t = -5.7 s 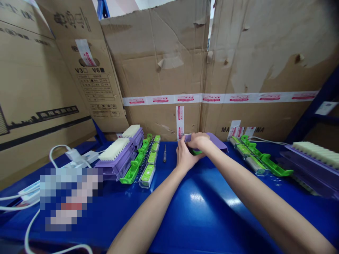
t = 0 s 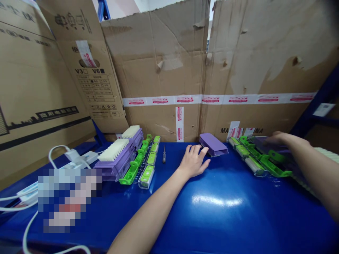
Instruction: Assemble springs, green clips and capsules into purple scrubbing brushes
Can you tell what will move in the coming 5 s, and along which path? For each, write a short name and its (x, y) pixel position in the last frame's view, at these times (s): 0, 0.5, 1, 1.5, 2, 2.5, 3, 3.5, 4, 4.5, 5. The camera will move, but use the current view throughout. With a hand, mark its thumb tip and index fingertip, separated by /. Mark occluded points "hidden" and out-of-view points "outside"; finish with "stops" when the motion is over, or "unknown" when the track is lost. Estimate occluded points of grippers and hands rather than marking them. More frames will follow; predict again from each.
purple scrubbing brush: (213, 144) (209, 144) (196, 142) (190, 141) stops
green plastic clip: (275, 167) (275, 167) (275, 167) (275, 167) (275, 167) (275, 167) (275, 167) (264, 162) (270, 169) (273, 166) (212, 150)
clear plastic capsule: (255, 167) (255, 167) (255, 167) (240, 161) (226, 157) (214, 153) (218, 150) stops
small green capsule lid: (257, 164) (257, 164) (257, 164) hidden hidden hidden hidden (220, 150) (220, 150) (220, 150) hidden
left hand: (209, 161)/(208, 149) (206, 158)/(200, 146) (199, 152)/(191, 141) (191, 149)/(183, 140) stops

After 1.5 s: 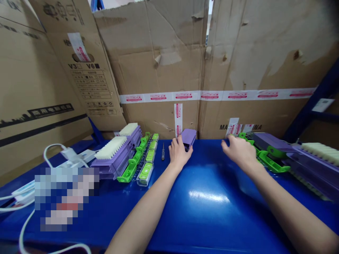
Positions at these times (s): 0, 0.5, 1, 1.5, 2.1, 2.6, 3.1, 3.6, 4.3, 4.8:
green plastic clip: (274, 164) (274, 164) (274, 164) (274, 164) (263, 158) (269, 165) (272, 161) (211, 146) (209, 150) (208, 149)
clear plastic capsule: (239, 157) (225, 153) (212, 149) (217, 147) stops
left hand: (190, 146)/(181, 137) (190, 146)/(181, 137) (190, 146)/(181, 137) (190, 146)/(181, 137) (190, 146)/(181, 137) (190, 147)/(182, 137) (190, 146)/(181, 137) (190, 146)/(181, 137) (201, 155)/(197, 143) (195, 145)/(186, 137)

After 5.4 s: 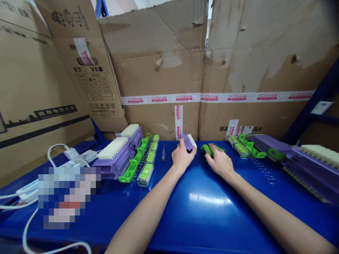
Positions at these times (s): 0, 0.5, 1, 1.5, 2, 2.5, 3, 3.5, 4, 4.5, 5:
purple scrubbing brush: (188, 143) (197, 145) (197, 145) (197, 145) (192, 143) (189, 145) (190, 144) (188, 142) (188, 141) (185, 146) (186, 146)
green plastic clip: (207, 150) (212, 144) (213, 145) (215, 142) (215, 142) (209, 146) (212, 144) (209, 142) (203, 140) (200, 147) (201, 145)
right hand: (207, 152)/(209, 144) (214, 146)/(217, 139) (214, 144)/(217, 140) (215, 144)/(216, 139) (216, 143)/(218, 140) (210, 147)/(211, 142) (214, 145)/(213, 140) (209, 142)/(210, 138) (202, 141)/(204, 138) (201, 144)/(199, 140) (204, 147)/(201, 139)

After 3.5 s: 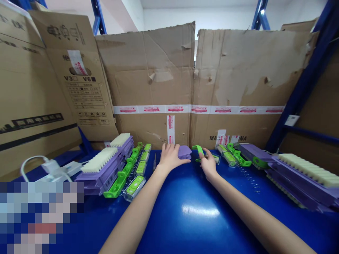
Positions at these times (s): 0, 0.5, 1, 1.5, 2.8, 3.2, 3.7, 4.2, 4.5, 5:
green plastic clip: (199, 152) (194, 150) (191, 157) (192, 155) (191, 152) (191, 153) (193, 154) (191, 152) (192, 153) hidden
left hand: (190, 161)/(179, 148) (193, 159)/(184, 145) (184, 164)/(185, 148) (185, 163)/(186, 150) (190, 163)/(186, 147) (190, 165)/(185, 147) (185, 161)/(188, 147) (187, 165)/(186, 147) (188, 164)/(187, 146) (184, 162)/(189, 147)
right hand: (200, 152)/(201, 147) (193, 151)/(195, 147) (192, 154)/(191, 149) (194, 157)/(192, 149) (194, 154)/(193, 146) (191, 156)/(193, 146) (188, 158)/(193, 146) (191, 155)/(192, 146) (190, 157)/(191, 146) (188, 160)/(189, 148)

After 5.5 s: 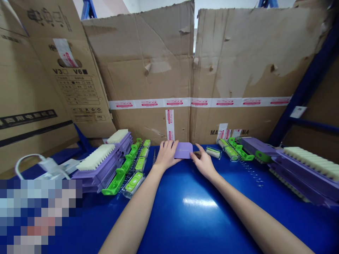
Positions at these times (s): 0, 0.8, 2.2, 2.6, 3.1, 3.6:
purple scrubbing brush: (179, 150) (180, 145) (182, 146) (183, 145) (178, 143) (191, 143)
clear plastic capsule: (213, 152) (208, 152) (203, 151) (204, 152) (202, 156) hidden
small green capsule lid: (213, 150) hidden hidden (207, 150) (202, 152) (198, 153)
left hand: (183, 157)/(178, 141) (181, 153)/(177, 145) (188, 160)/(184, 146) (186, 161)/(184, 146) (180, 154)/(179, 143) (191, 162)/(191, 151)
right hand: (191, 153)/(194, 143) (207, 153)/(206, 146) (203, 147)/(202, 146) (202, 151)/(204, 145) (205, 151)/(198, 142) (201, 151)/(193, 144)

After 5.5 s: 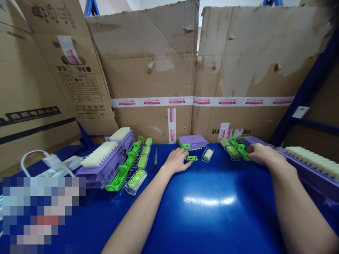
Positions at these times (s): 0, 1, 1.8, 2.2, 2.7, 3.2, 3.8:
left hand: (192, 162)/(188, 157) (187, 160)/(184, 159) (187, 160)/(186, 154) (191, 162)/(188, 157) (187, 154)/(189, 154) stops
right hand: (249, 154)/(248, 152) (197, 155)/(190, 149) (195, 147)/(195, 149) (197, 145)/(203, 148) (190, 152)/(194, 150) (191, 154)/(194, 150) (190, 154)/(193, 153)

